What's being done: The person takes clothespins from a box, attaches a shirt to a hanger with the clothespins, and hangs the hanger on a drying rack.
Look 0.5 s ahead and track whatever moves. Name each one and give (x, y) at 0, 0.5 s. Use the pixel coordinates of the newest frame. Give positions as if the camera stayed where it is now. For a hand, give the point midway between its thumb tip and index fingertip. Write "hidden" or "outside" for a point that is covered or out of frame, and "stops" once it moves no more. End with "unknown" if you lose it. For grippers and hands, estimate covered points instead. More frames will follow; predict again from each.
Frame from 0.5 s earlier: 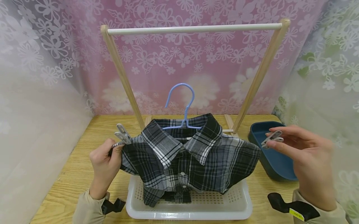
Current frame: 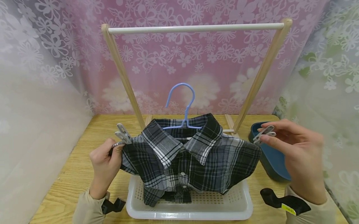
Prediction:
gray plastic clothespin: (265, 134) (256, 131)
right hand: (267, 131) (258, 127)

